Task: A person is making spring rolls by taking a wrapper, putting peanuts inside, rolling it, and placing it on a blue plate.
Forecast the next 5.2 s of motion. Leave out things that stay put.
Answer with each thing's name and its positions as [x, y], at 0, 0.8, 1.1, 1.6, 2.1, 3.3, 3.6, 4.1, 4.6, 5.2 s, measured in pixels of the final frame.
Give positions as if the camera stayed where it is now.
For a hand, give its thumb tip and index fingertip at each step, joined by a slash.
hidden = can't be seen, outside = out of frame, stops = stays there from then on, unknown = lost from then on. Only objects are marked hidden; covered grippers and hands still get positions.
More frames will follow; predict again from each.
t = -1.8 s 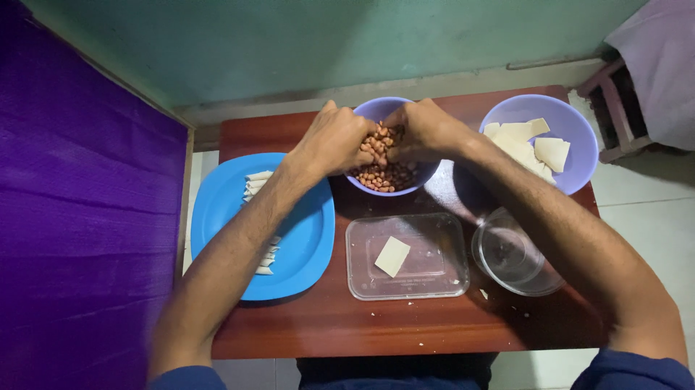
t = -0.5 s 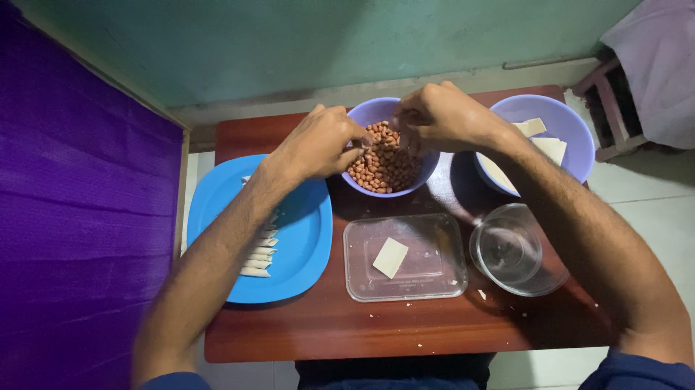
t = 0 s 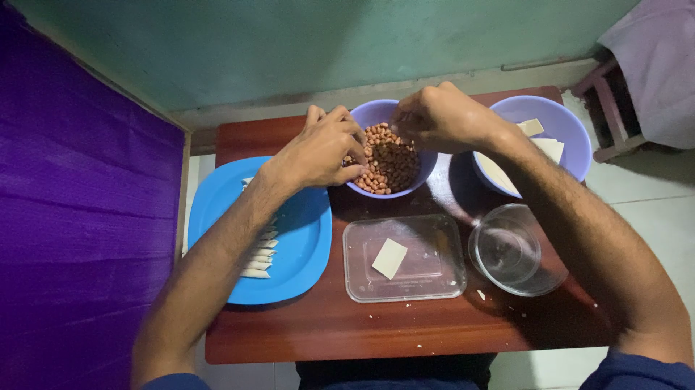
left hand: [363, 171]/[359, 169] [357, 169]/[352, 161] [357, 166]/[353, 163] [360, 167]/[358, 163] [359, 159]/[360, 156] [364, 158]/[365, 156] [375, 181]/[393, 160] [389, 170]/[398, 146] [387, 174]/[404, 145] [388, 252]/[386, 250]
right hand: [402, 130]/[394, 130] [403, 129]/[409, 128] [399, 138]/[396, 136] [390, 167]/[394, 165] [391, 162]/[393, 158] [400, 138]/[394, 139] [422, 146]/[407, 141] [450, 163]/[439, 158] [437, 238]/[423, 229] [404, 286]/[391, 271]

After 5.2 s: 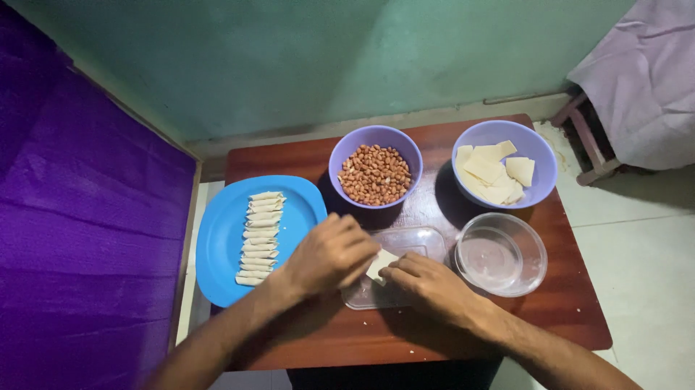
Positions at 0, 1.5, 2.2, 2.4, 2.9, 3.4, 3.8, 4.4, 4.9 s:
left hand: [377, 252]/[375, 250] [373, 273]/[368, 271] [371, 273]/[369, 274] [370, 275]/[368, 274] [371, 274]/[369, 271] stops
right hand: [394, 290]/[382, 274] [391, 271]/[383, 270] [388, 281]/[379, 273] [386, 284]/[379, 279] [379, 280]/[372, 274] [380, 282]/[375, 279] [383, 280]/[383, 278] [383, 275]/[379, 269] [385, 272]/[382, 268]

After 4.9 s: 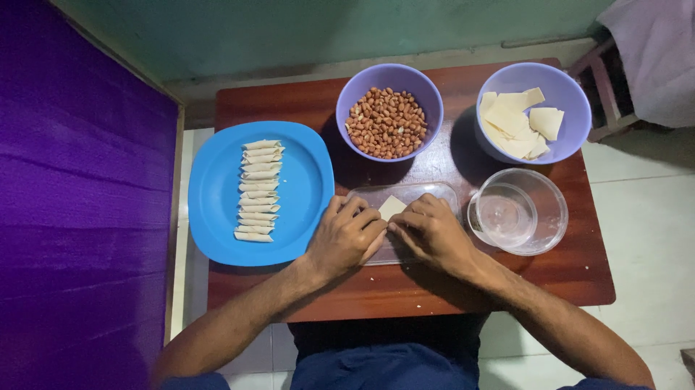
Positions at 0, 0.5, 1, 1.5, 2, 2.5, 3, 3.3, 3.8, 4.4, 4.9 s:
left hand: [385, 227]/[377, 230] [383, 228]/[379, 228] [384, 226]/[380, 225] [384, 229]/[382, 224] [385, 225]/[380, 228] [385, 222]/[380, 224] [385, 225]/[378, 222] [388, 220]/[378, 221] [389, 219]/[377, 220] [386, 218]/[378, 219] [388, 213]/[378, 216]

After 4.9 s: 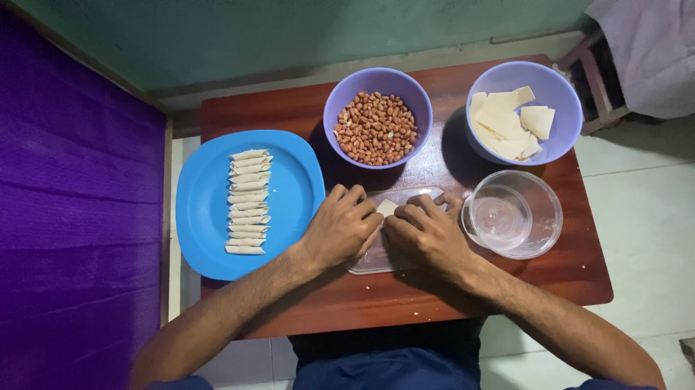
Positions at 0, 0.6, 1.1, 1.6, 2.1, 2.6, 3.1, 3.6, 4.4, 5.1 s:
pale spring roll wrapper: [386, 209] [386, 209] [385, 207] [386, 206] [385, 214] [384, 214] [384, 213] [383, 216] [384, 225] [367, 229]
left hand: [381, 221]/[371, 224] [380, 221]/[374, 221] [381, 219]/[374, 218] [383, 218]/[372, 219] [380, 230]/[371, 226] [380, 224]/[371, 224] [383, 219]/[371, 219] [383, 217]/[368, 219] [385, 225]/[376, 225] [373, 242]/[371, 225]
right hand: [389, 233]/[384, 226] [394, 225]/[387, 218] [392, 226]/[386, 217] [393, 223]/[388, 217] [387, 233]/[385, 225] [393, 230]/[388, 222] [394, 223]/[388, 215] [394, 221]/[387, 215] [390, 230]/[399, 223] [373, 225]/[369, 236]

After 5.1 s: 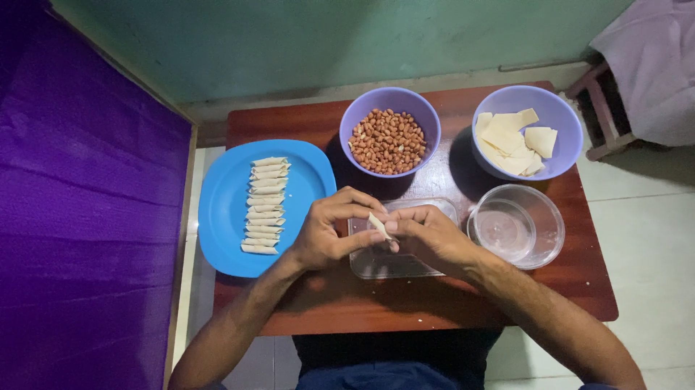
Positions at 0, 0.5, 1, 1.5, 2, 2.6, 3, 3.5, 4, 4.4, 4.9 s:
pale spring roll wrapper: [379, 226] [374, 211] [374, 213] [379, 211] [381, 209] [382, 209] [377, 213] [378, 218] stops
left hand: [385, 237]/[384, 221] [379, 217]/[371, 214] [386, 223]/[380, 218] [387, 221]/[382, 215] [383, 219]/[384, 211] [388, 220]/[386, 217] [382, 215]/[382, 212] [381, 221]/[380, 219] stops
right hand: [385, 225]/[380, 236] [382, 235]/[380, 193] [383, 223]/[380, 208] [387, 221]/[385, 210] [388, 222]/[387, 208] [392, 216]/[389, 212] [398, 219]/[396, 211] [414, 218]/[414, 209] [481, 243]/[504, 239] [470, 247]/[481, 238] [405, 247]/[417, 243]

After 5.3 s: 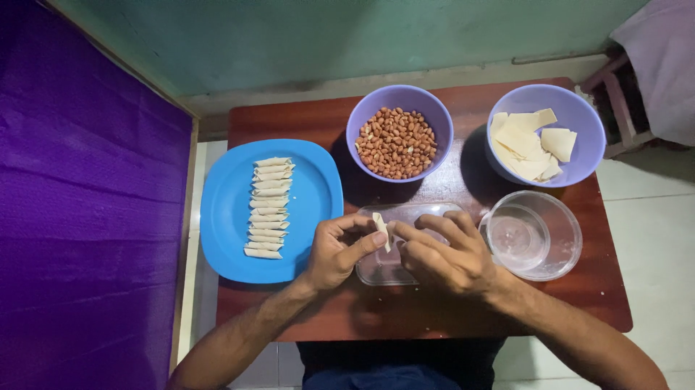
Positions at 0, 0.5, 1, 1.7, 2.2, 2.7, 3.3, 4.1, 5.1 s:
left hand: [389, 233]/[384, 233] [390, 232]/[385, 230] [386, 228]/[382, 226] [392, 232]/[382, 231] [391, 236]/[381, 230] [385, 230]/[381, 227] [391, 238]/[383, 224] [393, 245]/[384, 232] [398, 245]/[380, 207]
right hand: [405, 243]/[406, 248] [407, 243]/[406, 250] [398, 240]/[382, 213] [402, 231]/[384, 213] [416, 223]/[385, 211] [406, 241]/[389, 213] [407, 238]/[387, 223] [403, 232]/[404, 235] [399, 234]/[391, 237]

